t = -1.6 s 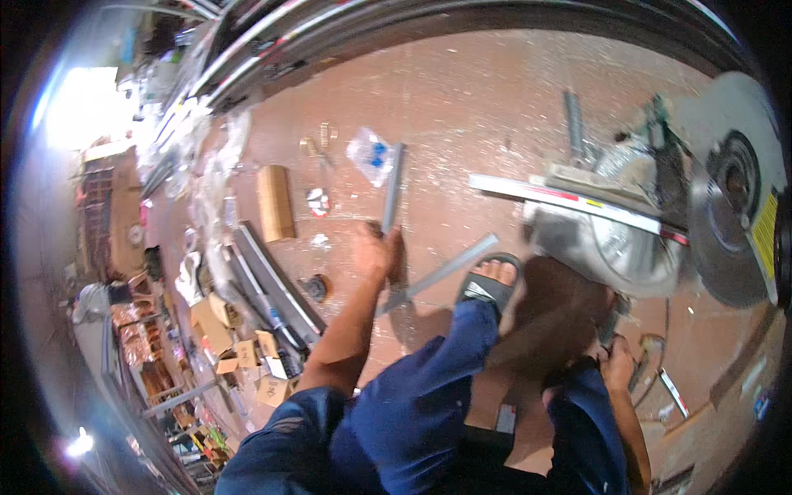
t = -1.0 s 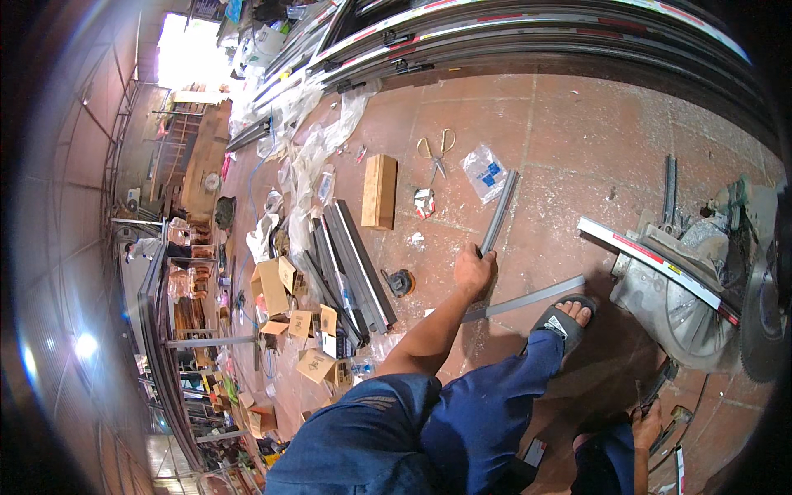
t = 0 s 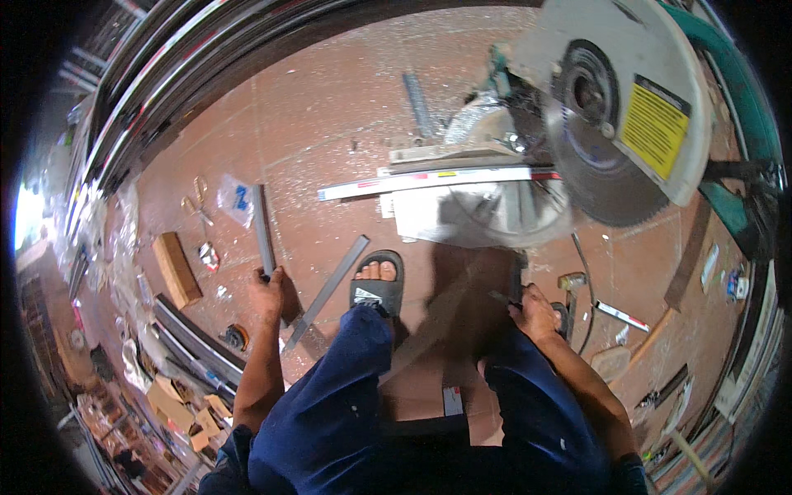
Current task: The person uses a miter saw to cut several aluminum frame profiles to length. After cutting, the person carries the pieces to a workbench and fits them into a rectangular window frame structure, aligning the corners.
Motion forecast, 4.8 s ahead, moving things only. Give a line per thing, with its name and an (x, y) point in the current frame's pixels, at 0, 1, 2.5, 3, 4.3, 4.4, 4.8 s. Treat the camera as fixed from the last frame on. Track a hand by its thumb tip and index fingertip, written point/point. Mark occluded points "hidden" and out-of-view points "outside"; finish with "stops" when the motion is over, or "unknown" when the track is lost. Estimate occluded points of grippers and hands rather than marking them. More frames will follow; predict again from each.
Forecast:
dark gray aluminum profile: (265, 238) (364, 212) (425, 180) stops
left hand: (278, 270)/(268, 270) (320, 238)/(307, 217) (351, 207)/(337, 193) (342, 203)/(329, 192) (344, 196)/(334, 195) (347, 193)/(335, 191) (348, 200)/(332, 195)
right hand: (512, 309)/(521, 295) (527, 299)/(535, 295) (530, 181)/(537, 158) (539, 180)/(551, 169) (538, 176)/(549, 172) (540, 178)/(550, 175) (533, 179)/(541, 171)

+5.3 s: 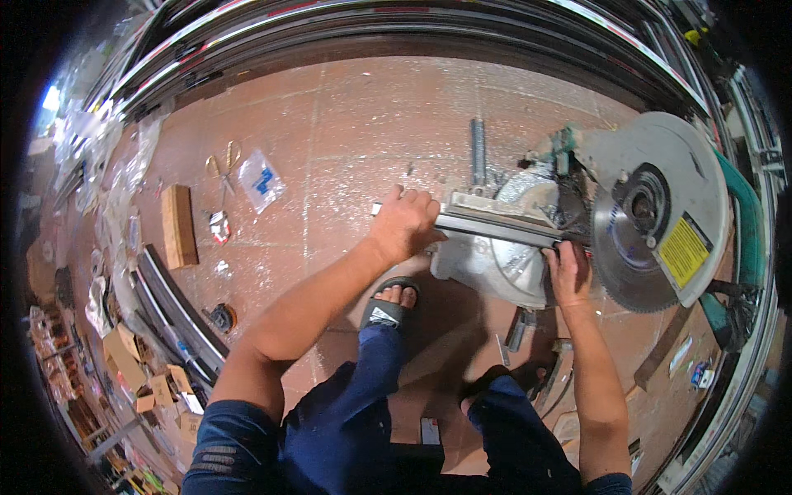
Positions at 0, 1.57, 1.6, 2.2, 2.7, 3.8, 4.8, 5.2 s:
dark gray aluminum profile: (468, 224) (468, 229) (469, 230) (472, 224) (471, 224) (447, 295) (455, 308) (455, 308)
long aluminum profile with white and red film: (526, 224) (526, 224) (526, 224) (526, 224) (526, 224) (526, 224) (529, 239) (535, 242)
miter saw head with green handle: (662, 210) (640, 246) (638, 249) (613, 261) (611, 261) (611, 262) (610, 260) (632, 251)
left hand: (439, 238)/(430, 215) (440, 235)/(417, 210) (441, 235)/(418, 211) (444, 231)/(420, 205) (445, 232)/(422, 206) (415, 299)/(414, 274) (489, 244)/(493, 238) (492, 242)/(492, 239)
right hand: (550, 252)/(560, 250) (691, 335)/(702, 311) (676, 344)/(685, 322) (629, 352)/(639, 342) (628, 354)/(638, 341) (627, 353)/(637, 344) (630, 350)/(640, 338) (679, 352)/(676, 345)

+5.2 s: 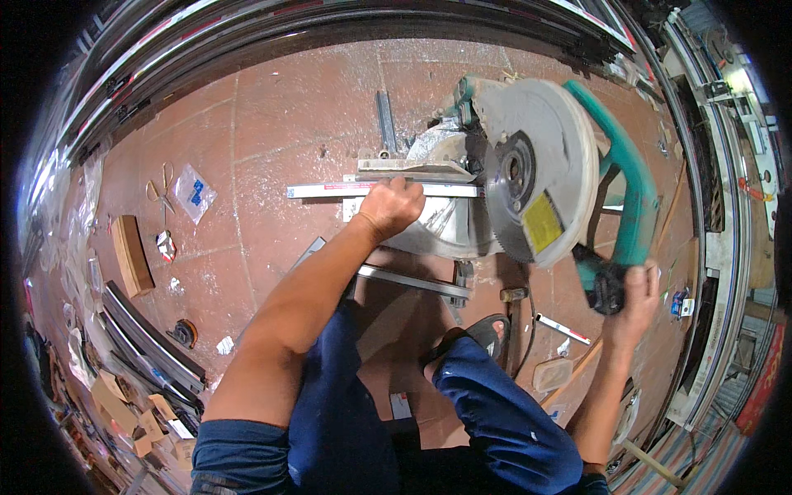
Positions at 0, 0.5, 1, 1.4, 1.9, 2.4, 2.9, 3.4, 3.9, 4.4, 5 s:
long aluminum profile with white and red film: (448, 191) (456, 190) (458, 190) (455, 188) (455, 189) (454, 189) (452, 188) (501, 191) stops
short aluminum profile with white and red film: hidden hidden hidden hidden hidden hidden hidden (382, 188) (352, 190) (331, 248) (288, 212)
miter saw head with green handle: (541, 171) (561, 130) (537, 171) (525, 184) (520, 185) (523, 187) (516, 191) (571, 116) (575, 115) (569, 124) (569, 124)
left hand: (411, 203)/(411, 199) (410, 202)/(408, 198) (411, 199)/(411, 195) (410, 199)/(409, 196) (411, 199)/(408, 196) (415, 200)/(414, 196) (415, 200)/(413, 197) (381, 206)/(390, 193) (331, 204)/(324, 185) (307, 258)/(305, 239) (272, 252)/(262, 239)
right hand: (631, 268)/(627, 262) (706, 225)/(681, 196) (609, 257)/(615, 246) (573, 269)/(589, 262) (566, 273)/(580, 266) (558, 277)/(576, 267) (544, 282)/(568, 270) (717, 205)/(694, 181) (727, 205)/(711, 181) (731, 218)/(714, 199) (479, 313)/(485, 300)

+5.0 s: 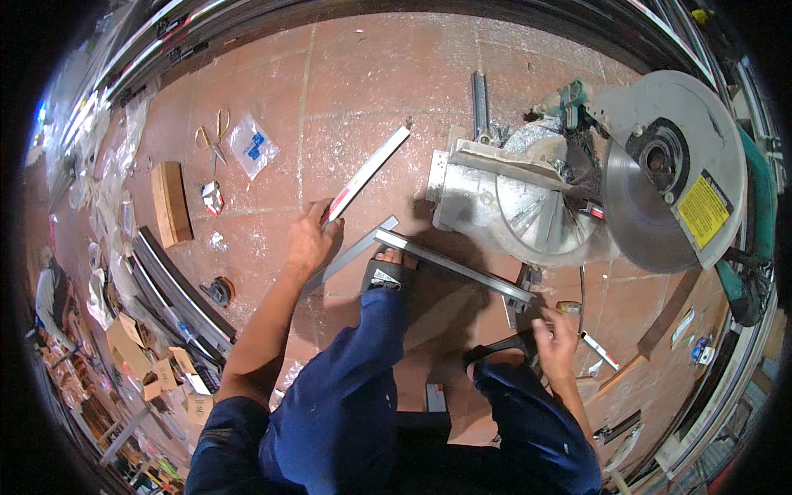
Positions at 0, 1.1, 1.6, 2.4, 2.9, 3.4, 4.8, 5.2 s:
dark gray aluminum profile: (455, 267) (452, 281) (457, 275) (459, 273) (456, 272) (457, 272) (448, 308) (438, 312)
long aluminum profile with white and red film: (595, 212) (595, 212) (595, 212) (595, 212) (595, 212) (595, 212) hidden (689, 261)
gray aluminum profile with one filmed side: (349, 256) (328, 193) (339, 179) (350, 188) (358, 197) (360, 205) (305, 206) (305, 206)
left hand: (339, 219)/(329, 203) (330, 248)/(314, 234) (329, 232)/(311, 222) (350, 243)/(337, 245) (358, 253)/(345, 251) (358, 256)/(345, 257) (406, 296)/(420, 280) (403, 308)/(410, 291)
right hand: (538, 323)/(546, 312) (484, 331)/(494, 319) (486, 326)/(496, 328) (485, 329)/(498, 328) (486, 325)/(498, 326) (490, 321)/(499, 329) (580, 278)/(581, 275) (618, 242)/(627, 229)

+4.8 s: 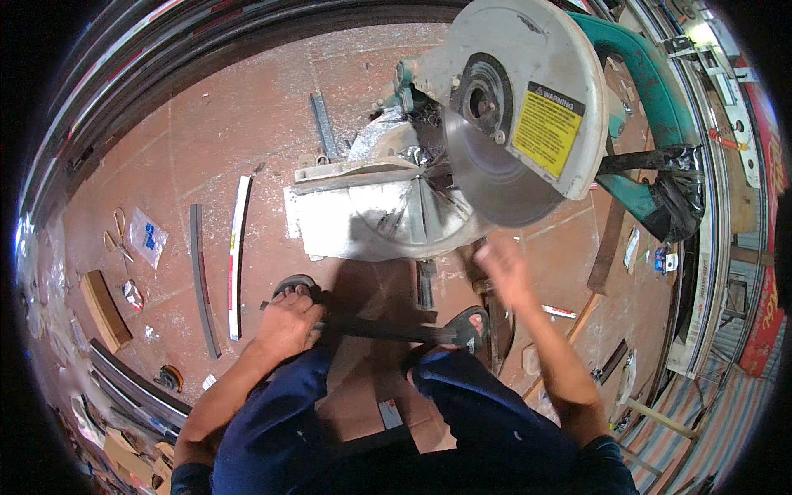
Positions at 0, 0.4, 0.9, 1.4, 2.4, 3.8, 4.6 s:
dark gray aluminum profile: (365, 328) (358, 334) (361, 336) (349, 280) (347, 221) (345, 219) (353, 217)
long aluminum profile with white and red film: hidden (595, 193) (451, 241) (419, 230) (413, 225) (410, 225) (416, 225)
left hand: (314, 331)/(321, 313) (316, 343)/(316, 326) (320, 345)/(320, 325) (298, 306)/(296, 279) (269, 239)/(247, 224) (263, 232)/(252, 222) (278, 227)/(259, 216)
right hand: (483, 253)/(487, 249) (520, 201)/(525, 185) (408, 252)/(404, 223) (485, 250)/(479, 227) (439, 238)/(445, 215) (435, 236)/(444, 215) (443, 231)/(450, 210)

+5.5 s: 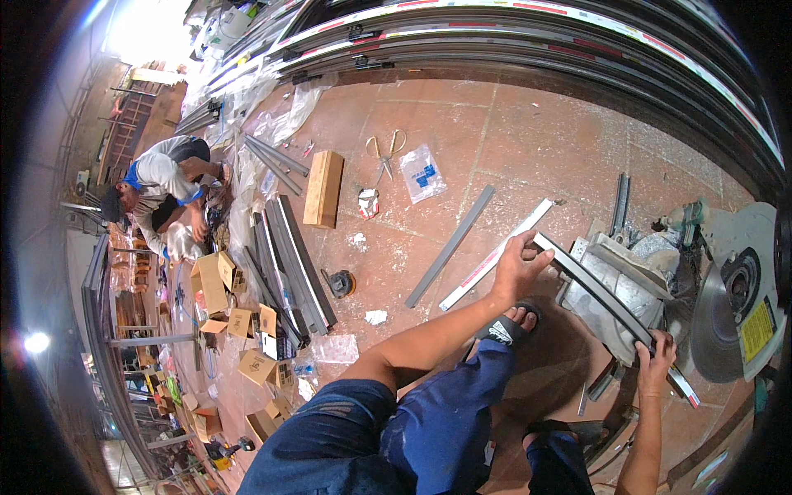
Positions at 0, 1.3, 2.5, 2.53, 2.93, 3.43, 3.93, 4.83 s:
left hand: (548, 254)/(531, 235) (609, 320)/(614, 306) (604, 317)/(611, 297) stops
right hand: (642, 346)/(655, 333) (637, 350)/(652, 336) (562, 401)/(564, 402) (562, 400)/(564, 402) (566, 402)/(570, 399) (573, 408)/(579, 403) (568, 409)/(575, 401) (564, 411)/(573, 402)

